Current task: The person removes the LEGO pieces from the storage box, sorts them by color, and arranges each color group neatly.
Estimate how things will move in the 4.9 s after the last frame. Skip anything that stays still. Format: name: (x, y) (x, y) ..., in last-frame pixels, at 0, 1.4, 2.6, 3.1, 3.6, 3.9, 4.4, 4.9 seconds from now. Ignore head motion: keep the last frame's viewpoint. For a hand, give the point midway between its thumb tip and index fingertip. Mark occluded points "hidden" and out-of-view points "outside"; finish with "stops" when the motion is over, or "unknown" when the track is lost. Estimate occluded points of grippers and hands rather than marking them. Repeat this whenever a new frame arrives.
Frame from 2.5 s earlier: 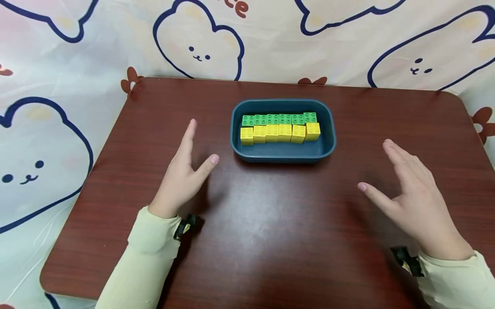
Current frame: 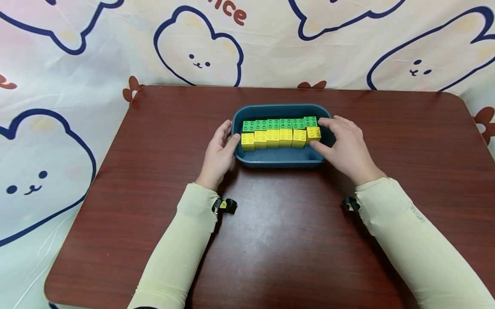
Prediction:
yellow square LEGO brick: (313, 135) (311, 141) (314, 138) (318, 146) (307, 159) (296, 168) (280, 184) (274, 189)
right hand: (310, 132) (309, 137) (314, 133) (317, 142) (307, 156) (295, 167) (277, 183) (269, 189)

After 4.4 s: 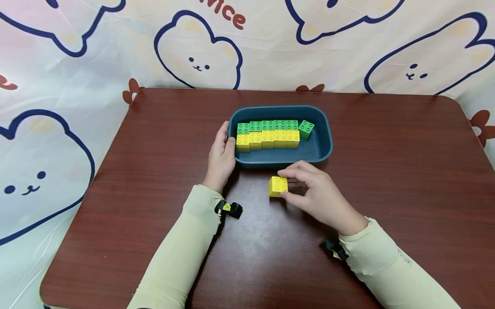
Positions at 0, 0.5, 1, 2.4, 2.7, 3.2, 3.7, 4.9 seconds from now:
yellow square LEGO brick: (278, 186) (273, 191) (270, 193) (267, 196) stops
right hand: (275, 185) (267, 191) (265, 191) (262, 194) (262, 195) (262, 194) (262, 192) (276, 176)

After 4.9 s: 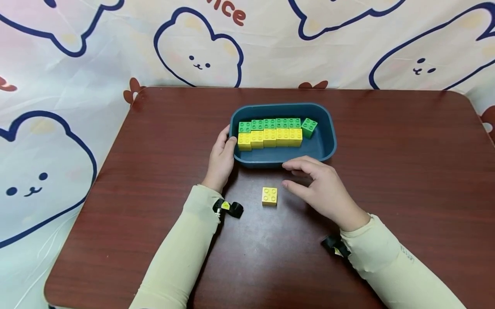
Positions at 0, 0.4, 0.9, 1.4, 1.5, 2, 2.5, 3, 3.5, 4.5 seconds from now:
yellow square LEGO brick: (295, 136) (295, 136) (295, 136) (295, 136) (295, 136) (294, 138) (295, 142) (295, 142) (295, 141) (303, 144)
right hand: (277, 176) (287, 157) (290, 138) (294, 129) (293, 130) (292, 132) (290, 136) (288, 138) (290, 137) (300, 141)

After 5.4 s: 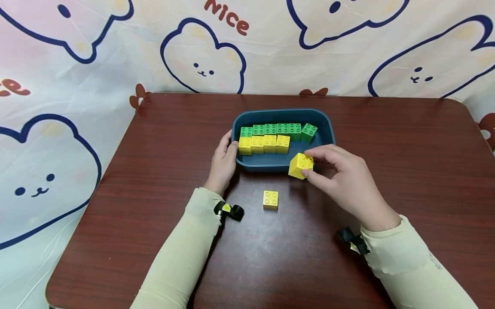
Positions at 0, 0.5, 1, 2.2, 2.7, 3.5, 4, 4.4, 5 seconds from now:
yellow square LEGO brick: (301, 166) (302, 175) (301, 183) (288, 201) stops
right hand: (300, 165) (300, 175) (299, 183) (282, 201) stops

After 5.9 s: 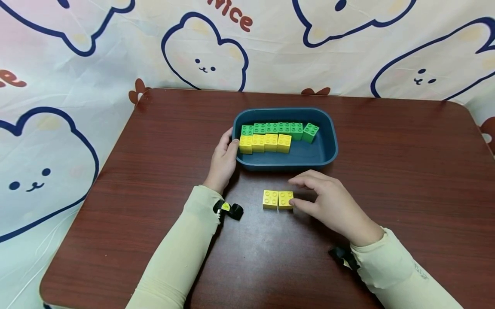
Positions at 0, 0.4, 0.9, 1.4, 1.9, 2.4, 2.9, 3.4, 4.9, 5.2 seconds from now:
yellow square LEGO brick: (284, 143) (284, 143) (284, 143) (284, 143) (284, 143) (284, 143) (284, 143) (284, 143) (291, 147) (295, 149)
right hand: (284, 193) (291, 177) (291, 159) (285, 148) (283, 141) (283, 140) (282, 141) (282, 142) (288, 145) (294, 149)

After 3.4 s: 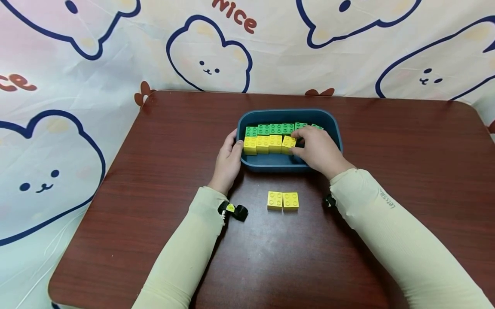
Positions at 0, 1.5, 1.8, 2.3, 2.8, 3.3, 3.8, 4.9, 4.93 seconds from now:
yellow square LEGO brick: (288, 144) (295, 148) (300, 150) (309, 153) (313, 158) (317, 175) (314, 182) (310, 195) (310, 195)
right hand: (286, 143) (292, 146) (298, 149) (306, 152) (311, 160) (313, 175) (310, 183) (306, 195) (306, 195)

